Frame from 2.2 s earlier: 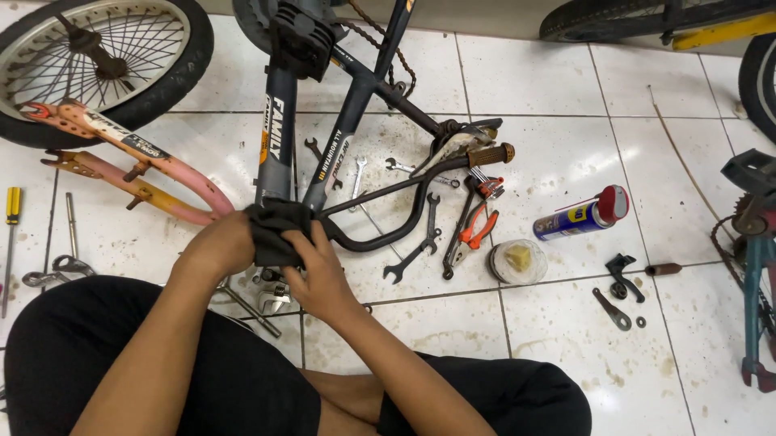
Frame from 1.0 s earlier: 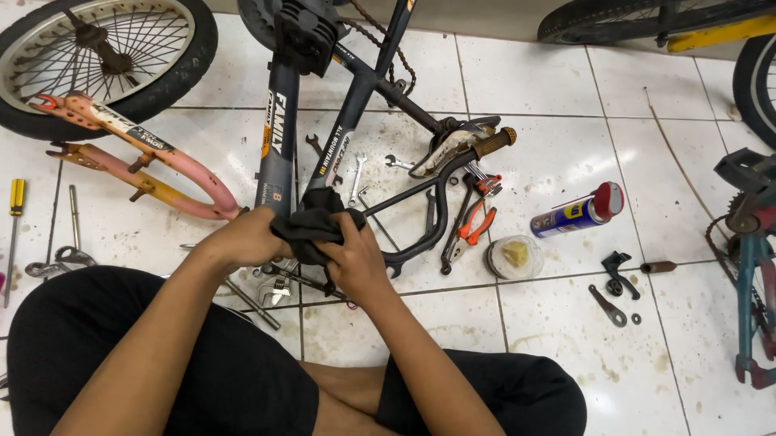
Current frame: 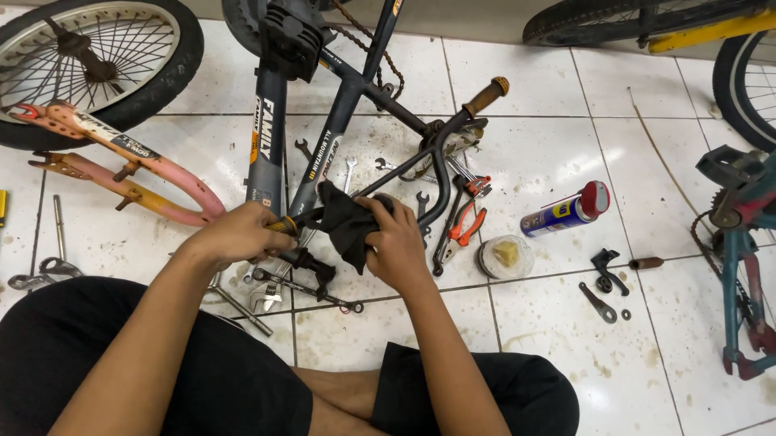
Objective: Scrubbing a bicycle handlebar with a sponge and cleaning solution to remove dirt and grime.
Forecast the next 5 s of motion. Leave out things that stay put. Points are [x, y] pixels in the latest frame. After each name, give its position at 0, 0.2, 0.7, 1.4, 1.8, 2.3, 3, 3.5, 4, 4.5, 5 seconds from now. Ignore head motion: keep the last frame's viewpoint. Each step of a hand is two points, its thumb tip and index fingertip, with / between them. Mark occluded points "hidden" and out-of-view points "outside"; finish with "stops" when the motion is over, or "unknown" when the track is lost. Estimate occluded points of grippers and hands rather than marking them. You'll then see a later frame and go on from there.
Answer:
black bicycle handlebar with orange grips: [381, 184] [369, 157] [384, 180] [391, 178] [376, 169] [397, 181] [377, 168] [376, 184] [384, 192] [377, 184] [383, 173]
black cleaning cloth: [348, 223] [384, 211] [325, 219] [363, 217] [378, 224] [355, 217] [378, 222] [437, 206] [459, 197] [457, 203] [447, 205]
left hand: [290, 245]/[284, 249] [284, 233]/[277, 238] [301, 245]/[291, 249] [296, 242]/[291, 245] [287, 237]/[277, 241] [299, 243]/[290, 244] [275, 233]/[269, 232] [253, 234]/[251, 233] [240, 231]/[242, 216] [256, 205]/[250, 190] [246, 186]/[244, 175]
right hand: [370, 243]/[367, 251] [399, 241]/[400, 242] [322, 231]/[333, 238] [372, 240]/[383, 243] [391, 244]/[398, 244] [358, 226]/[366, 236] [400, 244]/[404, 243] [430, 207]/[435, 213] [467, 190]/[472, 187] [485, 194]/[483, 189] [475, 200]/[467, 191]

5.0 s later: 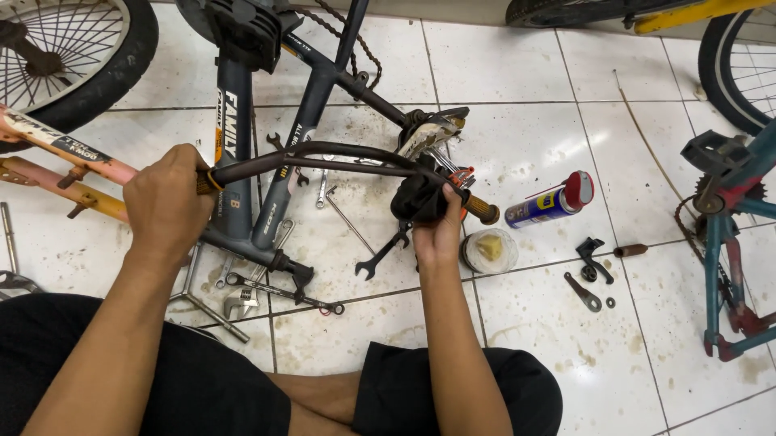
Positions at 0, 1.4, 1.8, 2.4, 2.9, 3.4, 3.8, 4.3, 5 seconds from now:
black bicycle handlebar with orange grips: [349, 166] [327, 182] [329, 184] [336, 195] [336, 205] [333, 207] [333, 214] stops
black cleaning cloth: [421, 196] [415, 168] [408, 165] [410, 188] [408, 190] [389, 161] [399, 166] [336, 166] [373, 167]
left hand: [200, 185]/[195, 174] [256, 214]/[247, 202] [259, 213]/[248, 197] [255, 214]/[251, 201] [278, 222]/[266, 213] [279, 222]/[263, 215] [274, 229]/[262, 219] stops
right hand: [449, 190]/[441, 180] [406, 185]/[411, 163] [406, 189]/[396, 173] [397, 188]/[411, 175] [391, 193]/[403, 180] [374, 185]/[387, 159] [384, 175]/[393, 152] [318, 203]/[329, 168] [372, 191]/[380, 156]

